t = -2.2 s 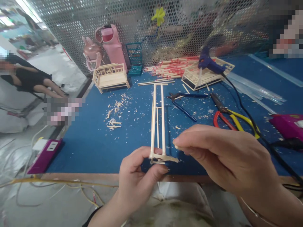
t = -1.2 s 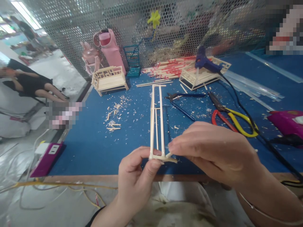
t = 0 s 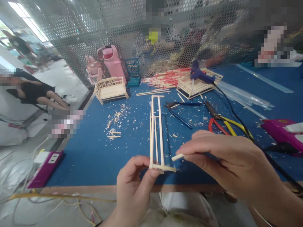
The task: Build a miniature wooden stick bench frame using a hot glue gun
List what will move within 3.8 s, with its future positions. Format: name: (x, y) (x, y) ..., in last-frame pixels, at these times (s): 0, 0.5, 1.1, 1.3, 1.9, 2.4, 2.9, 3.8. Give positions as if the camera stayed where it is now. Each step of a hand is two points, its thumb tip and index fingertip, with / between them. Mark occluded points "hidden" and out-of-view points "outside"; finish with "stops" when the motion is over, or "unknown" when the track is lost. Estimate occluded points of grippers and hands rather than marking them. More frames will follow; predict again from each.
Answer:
wooden stick bench frame: (157, 134) (152, 137) (150, 135) (151, 135) (152, 135) (151, 137) (151, 137) (154, 137)
short wooden stick: (178, 157) (164, 88) (155, 94) (155, 96) (156, 96) (156, 101) (157, 100) (164, 88)
right hand: (187, 153)/(181, 157) (166, 86)/(166, 90) (161, 91)/(159, 95) (158, 93)/(156, 96) (160, 96)/(157, 99) (160, 102)/(156, 106) (161, 101)/(158, 104) (170, 90)/(166, 93)

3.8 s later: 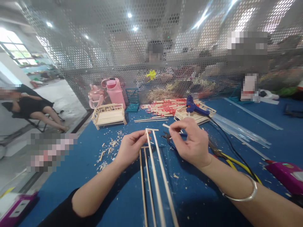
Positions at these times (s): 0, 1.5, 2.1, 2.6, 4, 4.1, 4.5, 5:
wooden stick bench frame: (155, 177) (159, 176) (150, 129) (135, 127) (142, 134) (141, 132) (139, 129) (140, 128)
short wooden stick: (167, 126) (164, 130) (201, 101) (191, 112) (183, 136) (182, 135) (184, 132) (186, 134)
left hand: (150, 135)/(153, 133) (147, 136)/(154, 134) (145, 109)/(152, 102) (139, 136)/(120, 110) (146, 157)/(136, 141) (142, 157)/(133, 140) (138, 155)/(135, 144) (140, 152)/(136, 144)
right hand: (173, 129)/(169, 132) (176, 125)/(167, 129) (207, 100)/(203, 98) (197, 112)/(191, 111) (188, 137)/(185, 138) (187, 136)/(185, 138) (190, 132)/(188, 136) (192, 132)/(194, 142)

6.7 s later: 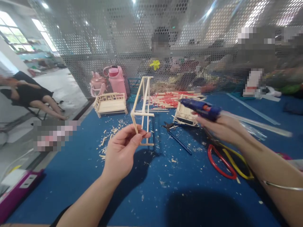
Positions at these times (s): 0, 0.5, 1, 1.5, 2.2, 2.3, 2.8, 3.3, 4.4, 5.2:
wooden stick bench frame: (143, 112) (147, 113) (149, 113) (148, 114) (145, 112) (143, 111) (141, 110) stops
blue hot glue gun: hidden (191, 143) (189, 142) (188, 139) (209, 122) (218, 108) (191, 92) hidden (218, 96) (218, 89)
left hand: (143, 134)/(142, 128) (150, 139)/(148, 133) (151, 139)/(148, 133) (151, 139)/(149, 134) (146, 136)/(145, 131) (145, 135)/(144, 131) (142, 134)/(140, 131) (141, 133)/(140, 130) stops

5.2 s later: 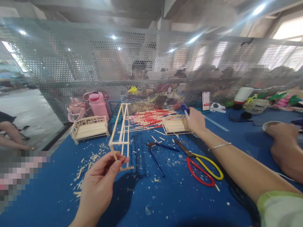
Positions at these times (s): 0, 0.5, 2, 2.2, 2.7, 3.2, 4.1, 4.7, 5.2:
wooden stick bench frame: (121, 137) (122, 137) (161, 149) (153, 152) (149, 161) (153, 157) (123, 150) (129, 155) (127, 159)
blue hot glue gun: (185, 110) (179, 121) (183, 123) stops
left hand: (122, 159)/(120, 156) (122, 160)/(121, 155) (143, 185)/(142, 171) (138, 167)/(134, 158) (147, 173)/(140, 160) (162, 191)/(157, 191) (143, 165)/(138, 171) (139, 173)/(135, 179) (126, 202)/(136, 186)
right hand: (185, 117)/(187, 112) (184, 125)/(181, 118) (159, 144)/(157, 151) (156, 149)/(156, 156) (153, 154)/(153, 162) (152, 153)/(152, 163) (146, 183)/(147, 185) (143, 188)/(144, 192) (143, 187)/(143, 190)

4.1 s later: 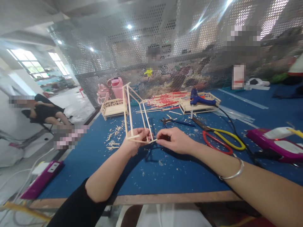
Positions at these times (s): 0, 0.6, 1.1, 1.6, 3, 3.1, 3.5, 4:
wooden stick bench frame: (137, 116) (143, 123) (142, 125) (139, 125) (132, 130) (132, 129) (133, 130) (133, 131)
left hand: (155, 128)/(151, 134) (152, 138)/(149, 141) (141, 152)/(149, 144) (141, 146)/(142, 151) (138, 154)/(141, 156) stops
right hand: (157, 142)/(158, 144) (155, 147)/(156, 151) (155, 147)/(155, 151) (172, 120)/(171, 124) (163, 109)/(165, 107) (172, 117)/(174, 116) (186, 123)/(183, 125) (171, 115)/(172, 112)

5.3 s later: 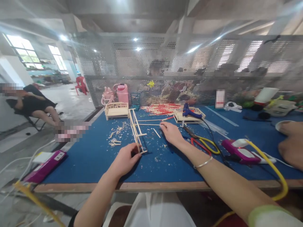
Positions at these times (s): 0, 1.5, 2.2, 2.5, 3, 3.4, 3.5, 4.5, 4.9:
long wooden stick: (149, 125) (149, 125) (146, 123) (163, 125) (151, 126) (148, 132) (148, 134) (167, 122) (168, 121)
left hand: (140, 154)/(143, 149) (139, 155)/(143, 151) (138, 154)/(142, 150) (137, 154)/(142, 148) (142, 155)/(143, 148) (140, 157)/(143, 149) (140, 157)/(144, 149) (138, 153)/(141, 155) (141, 145)/(141, 144)
right hand: (162, 126)/(159, 127) (153, 130)/(153, 133) (152, 121)/(153, 119) (164, 131)/(163, 125) (152, 141)/(152, 141) (147, 146)/(146, 148) (147, 147)/(146, 149) (161, 129)/(163, 130) (161, 128)/(163, 131)

